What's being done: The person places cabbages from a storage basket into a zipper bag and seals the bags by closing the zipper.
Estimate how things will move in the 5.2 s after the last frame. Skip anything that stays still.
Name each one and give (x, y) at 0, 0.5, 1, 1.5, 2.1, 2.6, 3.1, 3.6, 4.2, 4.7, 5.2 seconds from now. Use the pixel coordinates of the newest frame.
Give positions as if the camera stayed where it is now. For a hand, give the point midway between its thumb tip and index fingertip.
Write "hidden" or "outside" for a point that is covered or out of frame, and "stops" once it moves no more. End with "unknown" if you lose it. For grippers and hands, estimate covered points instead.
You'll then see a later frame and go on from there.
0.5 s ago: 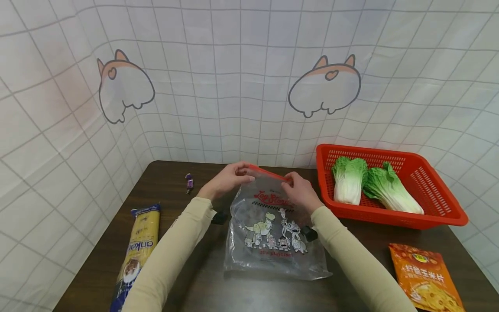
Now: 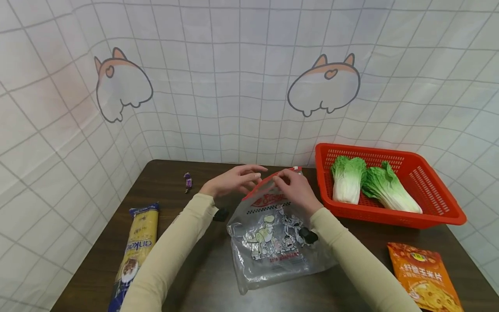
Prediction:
clear Toy Story zipper bag: (277, 234) (274, 225) (267, 158) (252, 208) (256, 192) (260, 189) (262, 191) (259, 193) stops
left hand: (261, 172) (258, 172) (262, 134) (266, 198) (262, 174) (260, 165) (261, 167) (261, 171) (264, 172) stops
right hand: (272, 179) (273, 178) (271, 158) (287, 210) (286, 189) (294, 184) (291, 185) (336, 147) (341, 169) (345, 173) (342, 174)

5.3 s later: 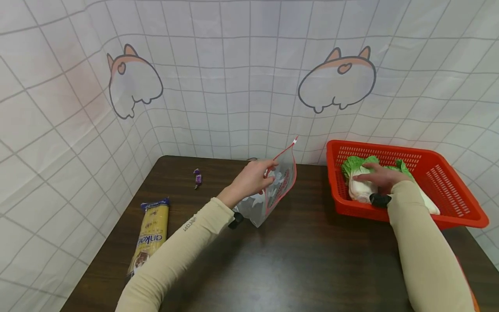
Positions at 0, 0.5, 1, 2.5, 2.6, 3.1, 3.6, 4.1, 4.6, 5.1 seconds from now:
clear Toy Story zipper bag: (267, 192) (267, 193) (268, 194) (256, 184) (255, 185) (254, 185) (254, 186) (250, 181) (255, 179) (267, 174)
napa cabbage: (361, 179) (358, 158) (334, 157) (305, 195) (307, 194) (302, 197) (300, 200) (297, 190) (292, 181) (294, 172)
left hand: (275, 170) (275, 172) (277, 172) (276, 162) (277, 163) (282, 168) (283, 173) (286, 169) (288, 172) (294, 171)
right hand: (354, 171) (352, 149) (335, 149) (294, 190) (295, 188) (291, 189) (289, 190) (290, 181) (292, 175) (288, 179)

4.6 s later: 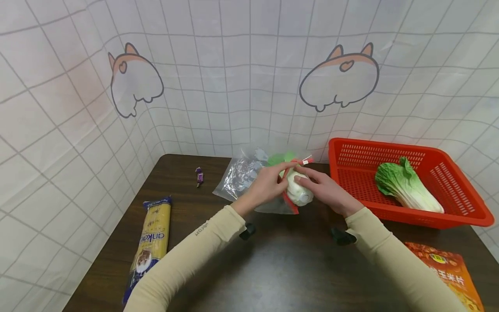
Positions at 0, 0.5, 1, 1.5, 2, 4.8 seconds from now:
clear Toy Story zipper bag: (256, 178) (267, 173) (271, 185) (282, 184) (299, 179) (289, 164)
napa cabbage: (292, 180) (295, 171) (284, 184) (284, 182) (298, 182) (276, 179)
left hand: (289, 171) (294, 170) (284, 165) (277, 165) (269, 169) (241, 139)
right hand: (293, 174) (289, 178) (307, 165) (309, 155) (319, 138) (341, 127)

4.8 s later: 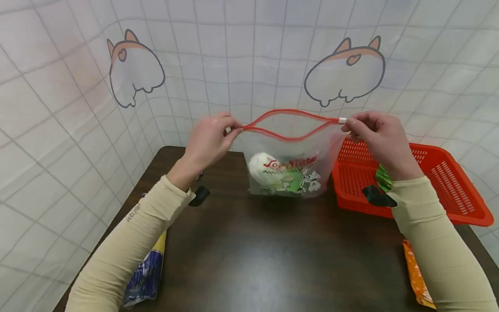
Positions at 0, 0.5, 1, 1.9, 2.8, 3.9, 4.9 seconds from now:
clear Toy Story zipper bag: (291, 159) (293, 162) (290, 172) (285, 174) (282, 159) (289, 171) (288, 174)
napa cabbage: (278, 174) (280, 176) (284, 184) (282, 183) (270, 158) (274, 175) (276, 174)
left hand: (243, 133) (242, 135) (265, 154) (276, 147) (270, 137) (281, 152) (281, 157)
right hand: (345, 123) (345, 124) (337, 130) (301, 175) (303, 168) (310, 176) (313, 185)

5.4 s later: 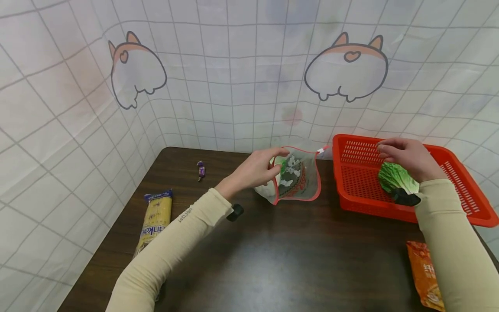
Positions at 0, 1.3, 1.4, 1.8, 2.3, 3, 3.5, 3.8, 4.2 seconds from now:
clear Toy Story zipper bag: (288, 176) (289, 177) (289, 177) (288, 177) (288, 177) (288, 175) (286, 175) (285, 175) (276, 174)
napa cabbage: (401, 179) (410, 183) (410, 183) (411, 183) (405, 174) (364, 150) (341, 151) (329, 156) (314, 186)
right hand: (371, 147) (400, 182) (401, 184) (403, 179) (397, 166) (362, 152) (345, 157) (338, 163) (315, 191)

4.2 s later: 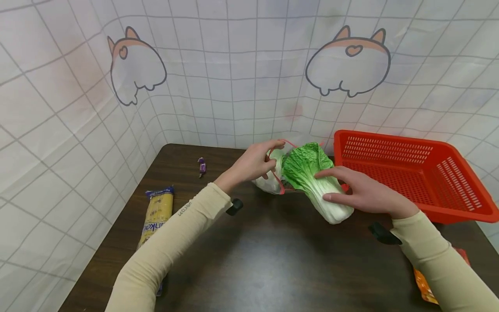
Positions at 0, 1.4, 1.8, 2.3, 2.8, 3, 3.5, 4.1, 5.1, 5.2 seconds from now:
clear Toy Story zipper bag: (277, 171) (278, 173) (286, 171) (291, 170) (287, 173) (287, 173) (283, 173) (284, 154) (297, 176) (295, 176)
napa cabbage: (273, 175) (272, 187) (278, 188) (273, 184) hidden hidden hidden (275, 167) (286, 195) (284, 194)
napa cabbage: (317, 182) (299, 177) (298, 165) (296, 167) (288, 170) (288, 173) (282, 175) (284, 144) (301, 171) (300, 170)
left hand: (278, 152) (291, 158) (292, 158) (285, 151) (280, 155) (273, 169) (259, 209) unknown
right hand: (317, 187) (293, 178) (291, 171) (313, 154) (318, 148) (318, 148) (314, 147) (329, 140) (346, 140) unknown

